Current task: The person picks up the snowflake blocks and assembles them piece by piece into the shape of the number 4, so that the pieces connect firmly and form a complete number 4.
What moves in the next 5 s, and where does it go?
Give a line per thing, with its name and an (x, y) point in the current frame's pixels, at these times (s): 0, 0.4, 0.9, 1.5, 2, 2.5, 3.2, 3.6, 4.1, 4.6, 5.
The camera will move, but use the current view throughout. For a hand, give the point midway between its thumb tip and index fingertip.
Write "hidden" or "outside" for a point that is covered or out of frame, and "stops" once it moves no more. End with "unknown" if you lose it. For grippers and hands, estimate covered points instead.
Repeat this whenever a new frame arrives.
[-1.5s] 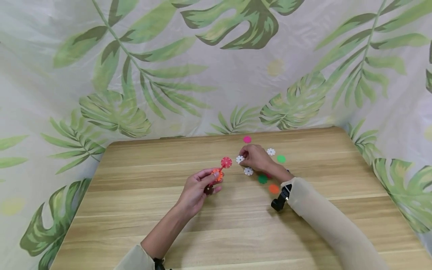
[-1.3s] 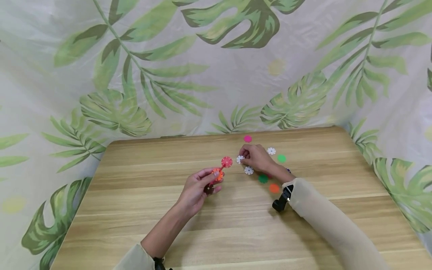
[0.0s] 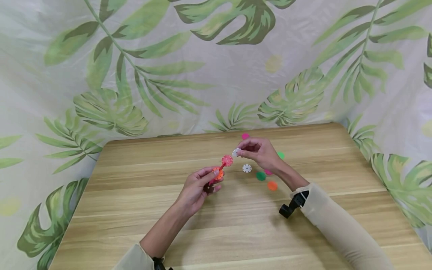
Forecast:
white snowflake block: (236, 152) (235, 152) (232, 154) (232, 156) (232, 156) (231, 156) (226, 154) stops
white snowflake block: (247, 168) (247, 168) (247, 168) (247, 168) (247, 168) (247, 168) (247, 168) (246, 168) (247, 168) (245, 163) (244, 155)
right hand: (230, 152) (228, 152) (227, 153) (226, 155) (225, 153) (224, 153) (233, 157) (236, 167) (237, 168) (236, 162) (236, 153)

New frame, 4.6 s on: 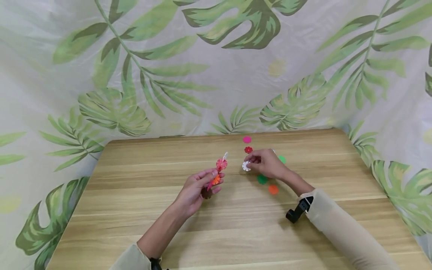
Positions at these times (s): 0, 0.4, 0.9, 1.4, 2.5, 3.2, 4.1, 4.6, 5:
white snowflake block: (225, 156) (226, 157) (228, 158) (233, 159) (233, 159) (232, 159) (233, 159) (233, 159) (229, 156)
white snowflake block: (246, 166) (246, 158) (243, 152) (240, 152) (239, 153) (237, 153) (238, 154) (239, 153) (233, 150)
right hand: (238, 164) (238, 155) (235, 150) (233, 149) (231, 150) (229, 151) (231, 150) (232, 148) (239, 157)

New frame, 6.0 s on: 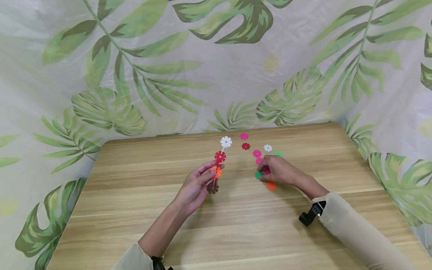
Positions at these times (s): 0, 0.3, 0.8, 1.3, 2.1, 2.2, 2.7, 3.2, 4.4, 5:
white snowflake block: (226, 142) (224, 140) (219, 138) (220, 138) (216, 140) (217, 140) (214, 138) (213, 138) (222, 140) (220, 141)
dark green snowflake block: (259, 175) (258, 176) (247, 175) (238, 177) (235, 177) (235, 177) (235, 177) (236, 176) (234, 180) (232, 182)
left hand: (209, 165) (209, 164) (209, 163) (207, 167) (212, 169) (212, 169) (215, 170) (218, 177) stops
right hand: (251, 176) (250, 176) (239, 174) (230, 175) (227, 174) (227, 174) (228, 175) (229, 174) (229, 178) (228, 179)

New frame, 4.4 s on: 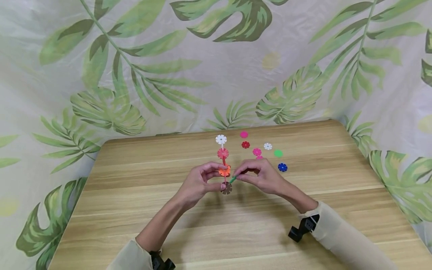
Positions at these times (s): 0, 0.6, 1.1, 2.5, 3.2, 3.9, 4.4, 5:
white snowflake block: (221, 140) (219, 140) (222, 143) (226, 133) (223, 132) stops
orange snowflake block: (270, 184) (270, 184) (270, 184) (270, 184) (270, 184) (270, 183) (265, 181) (251, 172)
right hand: (228, 177) (227, 179) (227, 181) (228, 175) (250, 172) (261, 183) (257, 179) (244, 171)

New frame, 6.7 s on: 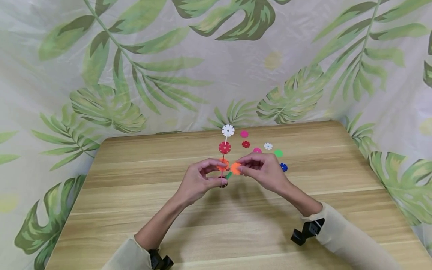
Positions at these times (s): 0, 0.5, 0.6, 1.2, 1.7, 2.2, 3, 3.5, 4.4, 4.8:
pink snowflake block: (267, 168) (267, 168) (267, 168) (267, 168) (267, 168) (267, 168) (267, 168) (267, 167) (258, 161) (253, 161)
left hand: (219, 174) (220, 175) (220, 175) (220, 174) (221, 174) (218, 171) (216, 167) stops
right hand: (229, 167) (230, 167) (230, 167) (228, 169) (227, 169) (233, 161) (257, 164) (257, 167) (250, 164) (247, 162)

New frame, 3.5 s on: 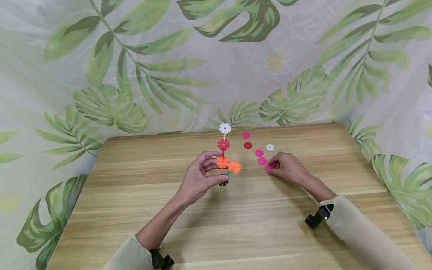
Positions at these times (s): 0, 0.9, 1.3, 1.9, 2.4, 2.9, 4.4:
pink snowflake block: (269, 169) (261, 163) (256, 163) (250, 161) (248, 161) (247, 161) (242, 162)
right hand: (259, 168) (252, 165) (249, 163) (245, 162) (243, 162) (240, 163) (249, 153)

